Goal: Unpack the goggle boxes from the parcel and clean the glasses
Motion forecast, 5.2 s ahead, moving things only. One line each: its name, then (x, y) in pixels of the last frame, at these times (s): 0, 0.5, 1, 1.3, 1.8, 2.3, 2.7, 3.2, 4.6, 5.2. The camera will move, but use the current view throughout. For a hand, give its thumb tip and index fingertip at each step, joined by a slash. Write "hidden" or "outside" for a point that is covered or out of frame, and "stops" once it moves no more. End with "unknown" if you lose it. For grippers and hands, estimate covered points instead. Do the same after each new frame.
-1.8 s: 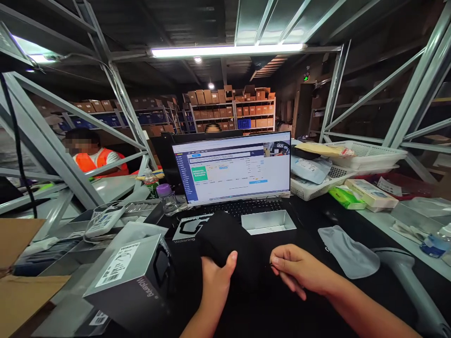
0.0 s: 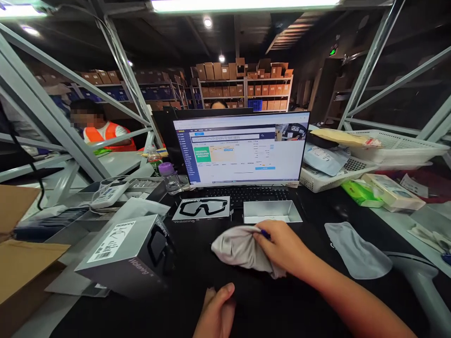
black zippered glasses case: (233, 280) (246, 263) (247, 268) hidden hidden hidden hidden hidden hidden hidden
grey pouch with blue drawstring: (245, 249) (295, 197) (256, 230) (245, 236) (240, 218) (261, 219) (243, 224) (244, 242) (239, 228) (236, 227)
left hand: (233, 281)/(227, 287) (242, 284)/(225, 298) (239, 282)/(221, 237) (252, 246)/(251, 220) (241, 223)/(229, 207) (259, 254)/(254, 227) (244, 224)/(245, 222) (240, 217)/(242, 220) (259, 240)/(258, 257) (262, 239)/(263, 231)
right hand: (256, 232)/(254, 241) (298, 188)/(292, 187) (275, 220)/(262, 220) (269, 244)/(255, 239) (287, 213)/(278, 210) (263, 235)/(264, 210) (260, 233)/(248, 233) (240, 264)/(242, 239) (258, 242)/(259, 239) (257, 237)/(253, 234)

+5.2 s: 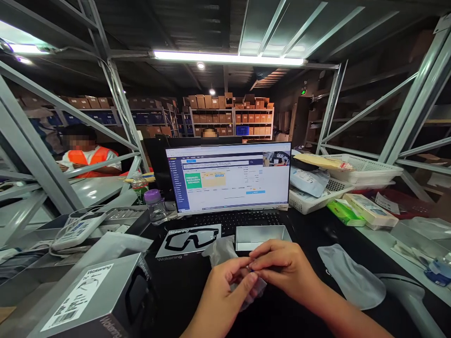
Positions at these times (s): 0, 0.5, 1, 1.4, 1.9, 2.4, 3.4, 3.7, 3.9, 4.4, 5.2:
grey pouch with blue drawstring: (231, 261) (236, 265) (236, 261) (233, 260) (245, 267) (228, 255) (234, 252) (236, 253) (238, 259) (247, 274) (239, 262)
left hand: (259, 273)/(259, 263) (253, 266)/(254, 272) (259, 271)/(259, 279) (257, 270)/(257, 290) (242, 256)/(242, 281) (244, 280)/(238, 303) (244, 262)/(246, 277) (252, 270)/(251, 296) (253, 268)/(254, 290) (247, 266)/(246, 252) (230, 248)/(221, 238)
right hand: (253, 271)/(249, 268) (257, 268)/(251, 256) (253, 275)/(248, 268) (256, 266)/(255, 270) (254, 267)/(245, 268) (249, 282)/(245, 288) (251, 282)/(246, 254) (250, 288)/(249, 272) (253, 278)/(250, 280) (265, 241)/(265, 248) (262, 249)/(260, 238)

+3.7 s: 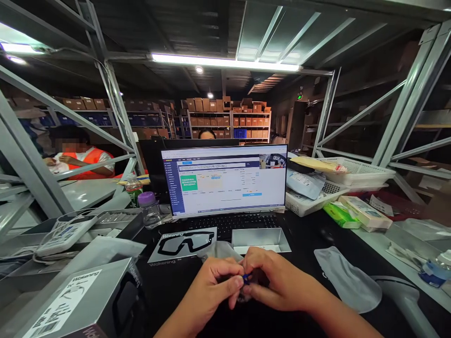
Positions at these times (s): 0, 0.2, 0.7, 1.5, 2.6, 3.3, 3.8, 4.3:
grey pouch with blue drawstring: (231, 257) (233, 263) (242, 279) (234, 266) (219, 285) (238, 283) (225, 287) hidden
translucent white protective sleeve: hidden hidden hidden hidden hidden hidden (268, 255) (249, 238)
left hand: (247, 275)/(245, 302) (248, 272)/(249, 295) (242, 270)/(241, 255) (225, 251)/(216, 242) (201, 316)/(215, 282) (198, 312)/(190, 276) (173, 306)/(179, 307) (204, 300)/(185, 261)
right hand: (245, 293)/(244, 277) (248, 282)/(245, 285) (261, 244)/(260, 251) (258, 252)/(256, 241) (239, 293)/(225, 280) (263, 265)/(251, 273) (273, 243)/(266, 242) (273, 225)/(267, 227)

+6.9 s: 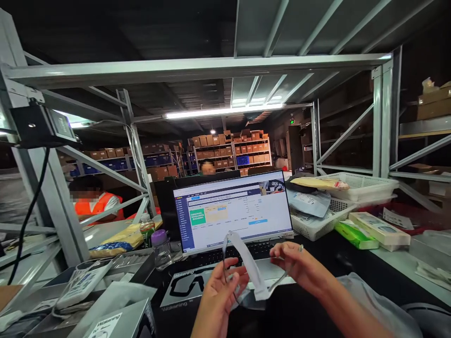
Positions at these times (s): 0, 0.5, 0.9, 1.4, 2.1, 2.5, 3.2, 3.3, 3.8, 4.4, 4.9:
translucent white protective sleeve: (198, 300) (179, 303) stops
clear glasses: (250, 280) (251, 296) (219, 278) (227, 281) (236, 287) (238, 288) (241, 294) (239, 301) (238, 295) (236, 289) (241, 292)
white paper wrapping strip: (249, 264) (271, 278) (273, 245) (257, 252) stops
grey cleaning cloth: (377, 302) (377, 302) (377, 302) (377, 302) (371, 309) (371, 309) (271, 277) (247, 276) (251, 268) (255, 294) (247, 292)
left hand: (240, 268)/(237, 260) (256, 296)/(254, 277) (213, 283)/(214, 261) (221, 282)/(228, 260) (229, 289)/(235, 264) (230, 289)/(236, 265) (236, 295)/(245, 268) (238, 294)/(244, 270) (242, 290)/(247, 265) (236, 288)/(236, 262) (238, 291)/(236, 263)
right hand: (283, 250)/(288, 260) (272, 287)/(268, 297) (278, 251)/(281, 253) outside (354, 305)/(354, 301) (355, 305)/(356, 305) (283, 284)/(280, 288) (255, 304)/(248, 305) (259, 298)/(247, 290) (268, 260)/(262, 259) (253, 300)/(247, 287)

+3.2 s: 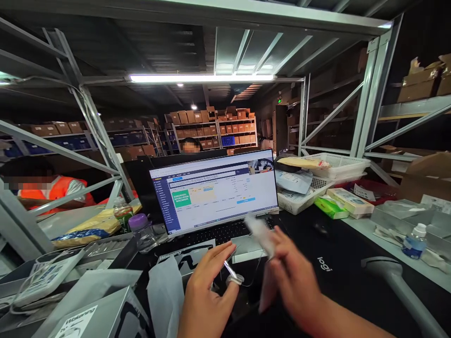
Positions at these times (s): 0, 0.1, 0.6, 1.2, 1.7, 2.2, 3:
grey cleaning cloth: (265, 255) (240, 259) (244, 249) (249, 274) (241, 273) (254, 267) (251, 263)
left hand: (228, 274)/(236, 247) (230, 273)/(236, 249) (234, 269)/(238, 245) (227, 268)/(226, 243) (229, 271)/(227, 244) (230, 269)/(230, 240) (231, 266)/(229, 241)
right hand: (275, 259)/(272, 263) (248, 281)/(241, 283) (252, 275)/(239, 269) (261, 239)/(253, 237) (247, 280)/(240, 266) (254, 252)/(247, 247) (255, 259)/(247, 252)

